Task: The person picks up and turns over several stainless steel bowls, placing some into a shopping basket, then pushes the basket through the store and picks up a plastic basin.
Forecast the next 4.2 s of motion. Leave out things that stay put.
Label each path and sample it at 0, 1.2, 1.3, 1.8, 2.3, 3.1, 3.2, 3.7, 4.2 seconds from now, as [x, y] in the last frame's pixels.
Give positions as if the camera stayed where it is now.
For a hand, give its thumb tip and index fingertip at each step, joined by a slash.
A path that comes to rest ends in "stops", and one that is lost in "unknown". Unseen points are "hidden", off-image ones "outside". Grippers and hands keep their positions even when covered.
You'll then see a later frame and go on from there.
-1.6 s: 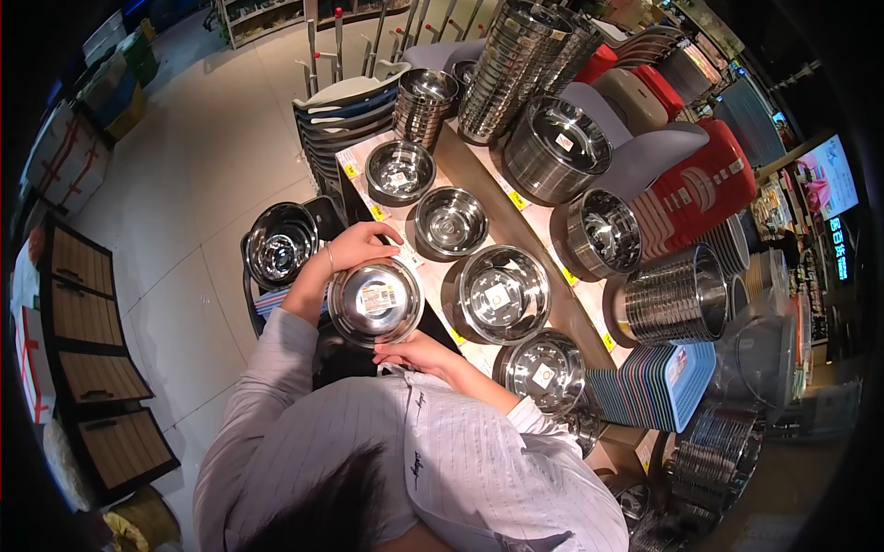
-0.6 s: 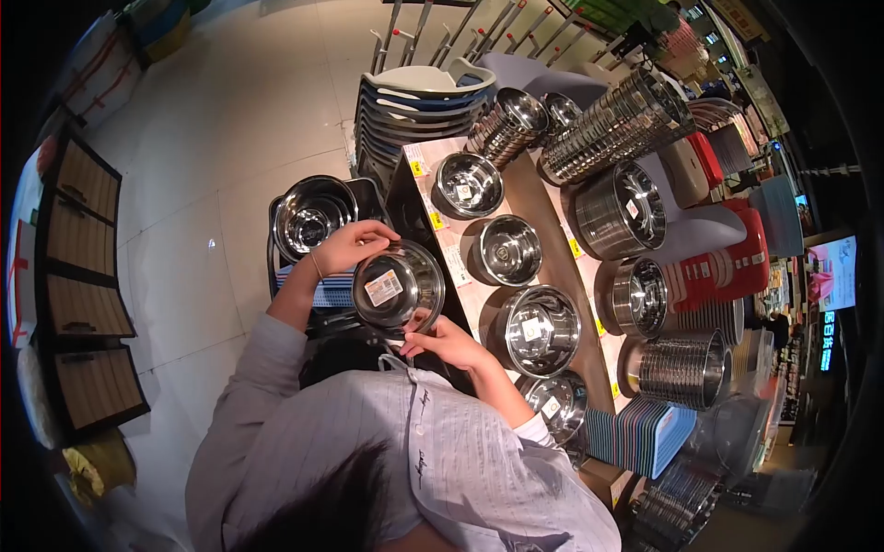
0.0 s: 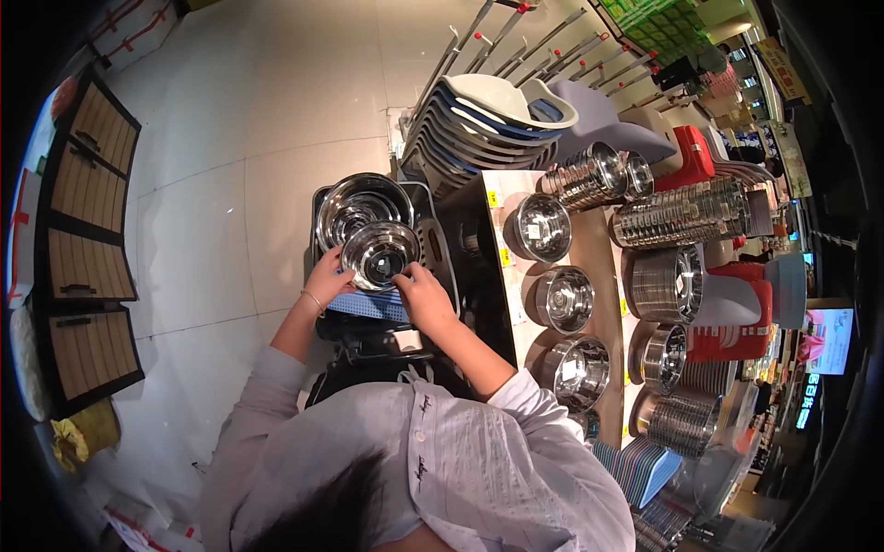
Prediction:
small stainless steel bowl: [380, 255] [357, 227] [356, 225] [365, 229] stops
small stainless steel bowl: [566, 298] [566, 298] [566, 298] [566, 298] [568, 298] [573, 299] [576, 297] [529, 318] [515, 313]
left hand: [355, 271]/[346, 249] [334, 244]/[328, 236] [345, 242]/[339, 238] [489, 303]/[489, 294] [551, 307]/[548, 279] [551, 304]/[544, 273] [550, 303]/[545, 271] [499, 307]/[505, 281] [480, 312]/[484, 280]
right hand: [406, 291]/[398, 280] [376, 252]/[379, 245] [388, 252]/[390, 247] [532, 301]/[538, 294] [582, 321]/[592, 314] [594, 317]/[603, 312] [599, 316]/[607, 314] [567, 346]/[560, 344] [554, 335]/[544, 342]

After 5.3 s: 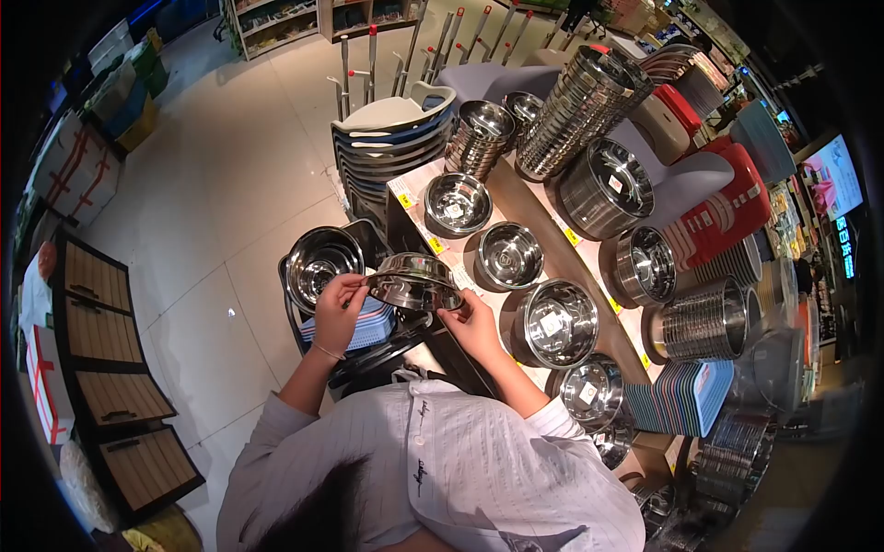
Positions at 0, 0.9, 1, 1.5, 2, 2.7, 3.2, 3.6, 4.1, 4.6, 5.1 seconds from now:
small stainless steel bowl: [413, 283] [429, 279] [432, 283] [419, 275] [417, 276] [339, 283] [307, 278] [318, 275] [319, 275] [306, 253] [311, 256]
left hand: [364, 290]/[362, 280] [382, 288]/[368, 260] [382, 288]/[379, 270] [382, 287]/[383, 271] [387, 305]/[380, 282] [336, 314]/[333, 312] [306, 299]/[301, 297] [314, 300]/[305, 300] [319, 301]/[314, 301] [354, 351]/[358, 351] [357, 364]/[356, 368]
right hand: [444, 314]/[449, 305] [418, 312]/[392, 319] [420, 312]/[391, 323] [433, 300]/[429, 304] [439, 299]/[449, 299] [364, 307]/[374, 296] [370, 321]/[379, 323] [371, 322]/[380, 323] [367, 319]/[380, 325] [374, 356]/[381, 347] [367, 355]/[378, 346]

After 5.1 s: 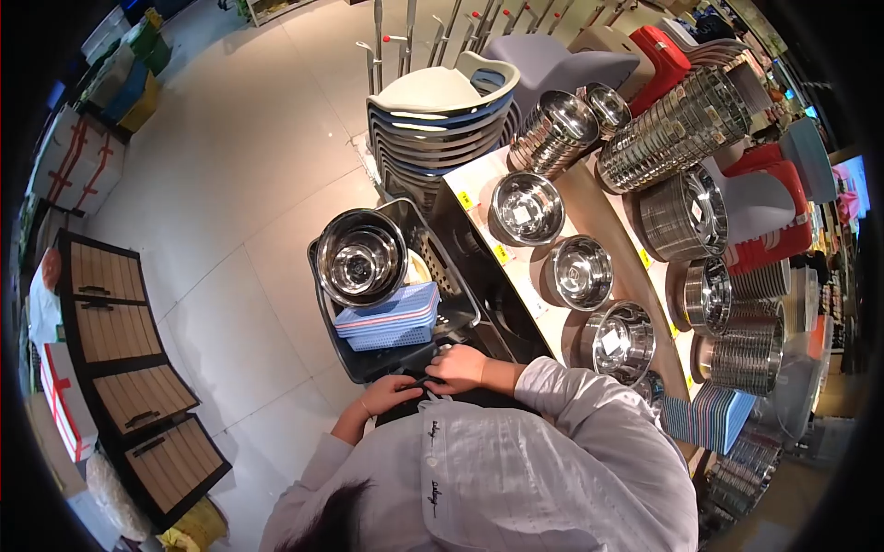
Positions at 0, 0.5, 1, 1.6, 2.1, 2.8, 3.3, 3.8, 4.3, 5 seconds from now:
small stainless steel bowl: [356, 266] [360, 279] [352, 256] [324, 224] [284, 179] [271, 113] [273, 79] [279, 43] [302, 18] outside
dark wheeled shopping basket: [389, 291] [388, 297] [378, 267] [356, 243] [324, 198] [300, 148] [296, 114] [304, 78] [318, 51] [344, 33]
left hand: [420, 393]/[416, 394] [431, 395]/[432, 391] [418, 368]/[405, 359] [382, 312]/[370, 310] [327, 236]/[322, 242] [279, 157]/[275, 162] [263, 111]/[259, 115] [262, 65]/[260, 68] [276, 32]/[274, 34] [293, 7]/[293, 8]
right hand: [431, 385]/[443, 374] [439, 386]/[453, 375] [416, 352]/[430, 346] [381, 293]/[397, 289] [327, 222]/[343, 216] [278, 136]/[294, 137] [264, 94]/[278, 98] [267, 52]/[277, 56] [280, 22]/[291, 29] outside/[304, 8]

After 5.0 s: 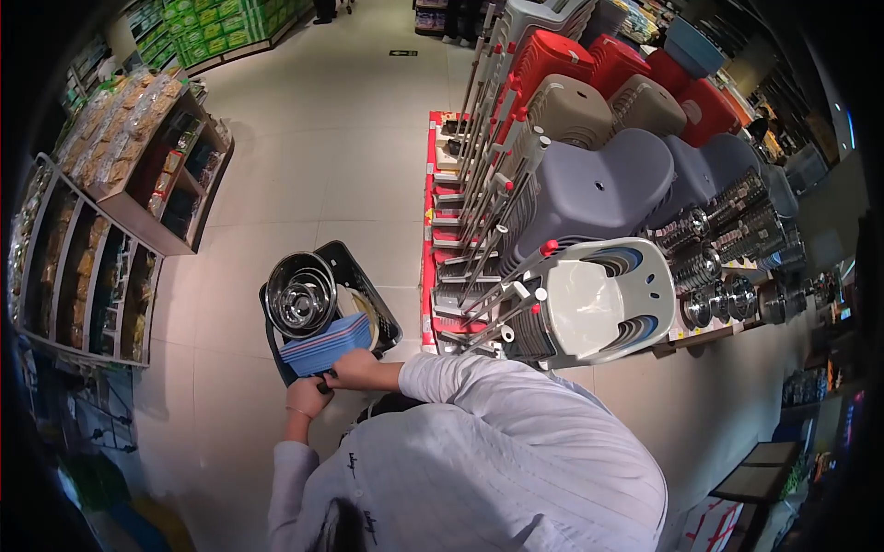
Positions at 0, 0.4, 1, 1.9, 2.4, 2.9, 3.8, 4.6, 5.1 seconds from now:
small stainless steel bowl: [297, 302] [295, 261] [314, 217] [368, 162] [367, 132] [366, 106] [380, 74] [379, 49] [379, 40]
dark wheeled shopping basket: [327, 313] [318, 280] [325, 239] [367, 182] [378, 149] [376, 121] [392, 85] [390, 58] [388, 48]
left hand: [330, 391]/[324, 389] [294, 348]/[289, 344] [282, 291]/[278, 287] [304, 221]/[301, 217] [338, 185]/[334, 183] [356, 153]/[351, 150] [370, 105]/[364, 105] [369, 73]/[364, 73] [366, 61]/[362, 60]
right hand: [327, 380]/[347, 376] [293, 338]/[314, 341] [303, 297]/[310, 293] [324, 228]/[326, 226] [358, 188]/[360, 185] [373, 153]/[379, 149] [384, 105]/[390, 105] [385, 71]/[387, 73] [381, 59]/[383, 60]

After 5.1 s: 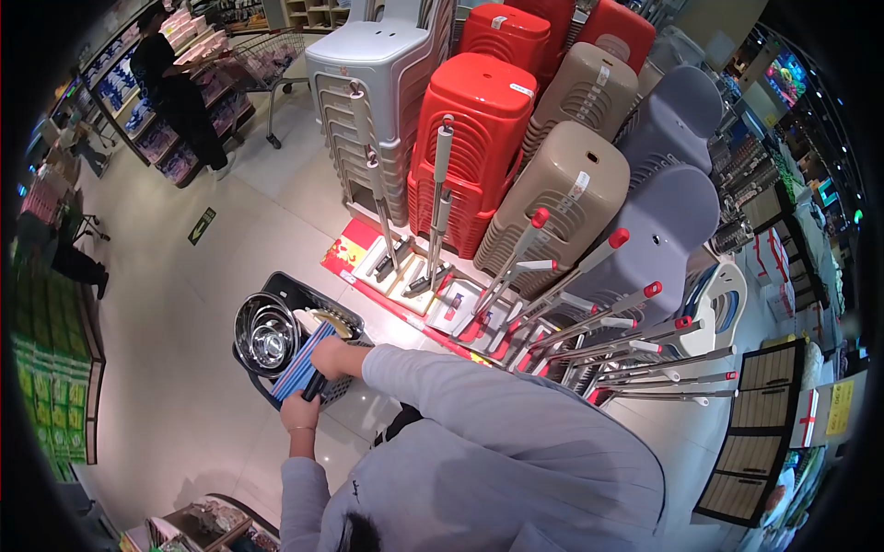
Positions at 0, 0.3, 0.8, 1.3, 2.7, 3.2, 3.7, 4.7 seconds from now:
small stainless steel bowl: [267, 342] [252, 325] [232, 276] [227, 229] [248, 128] [268, 103] [282, 84] [321, 55]
dark wheeled shopping basket: [298, 338] [281, 324] [258, 281] [246, 240] [256, 139] [275, 113] [286, 93] [323, 62]
left hand: [316, 396]/[306, 399] [294, 385]/[284, 386] [251, 353]/[244, 353] [219, 306]/[215, 306] [223, 173]/[222, 171] [238, 141]/[237, 139] [255, 116]/[254, 115] [296, 77]/[296, 76]
right hand: [332, 373]/[331, 367] [311, 364]/[311, 359] [269, 338]/[271, 333] [237, 297]/[241, 296] [234, 171]/[240, 169] [248, 139]/[253, 140] [265, 115]/[269, 115] [303, 76]/[307, 76]

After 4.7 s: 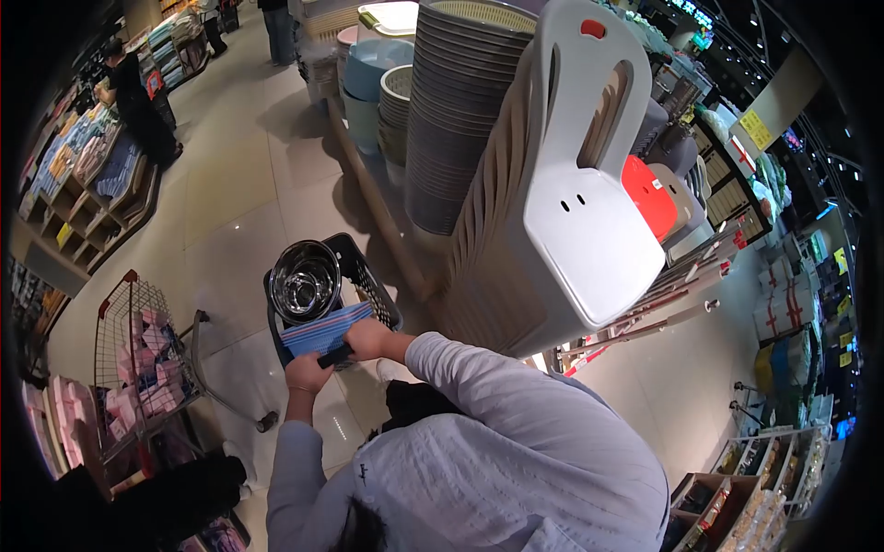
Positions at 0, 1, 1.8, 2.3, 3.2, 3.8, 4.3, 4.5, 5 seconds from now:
small stainless steel bowl: [303, 290] [281, 181] [273, 149] [276, 131] [277, 104] [271, 90] [273, 80] [278, 76] [282, 76]
dark wheeled shopping basket: [330, 299] [300, 191] [287, 160] [290, 140] [288, 111] [280, 95] [283, 84] [286, 81] [290, 82]
left hand: [332, 367]/[319, 364] [290, 241]/[283, 241] [288, 194]/[281, 194] [282, 171]/[277, 172] [276, 136]/[272, 136] [275, 114]/[270, 115] [273, 103]/[269, 105] stops
right hand: [356, 357]/[357, 347] [308, 233]/[314, 227] [304, 186]/[309, 180] [297, 166]/[302, 161] [289, 129]/[294, 126] [287, 110]/[291, 106] [284, 98]/[288, 94] [283, 94]/[287, 92] [316, 42]/[321, 40]

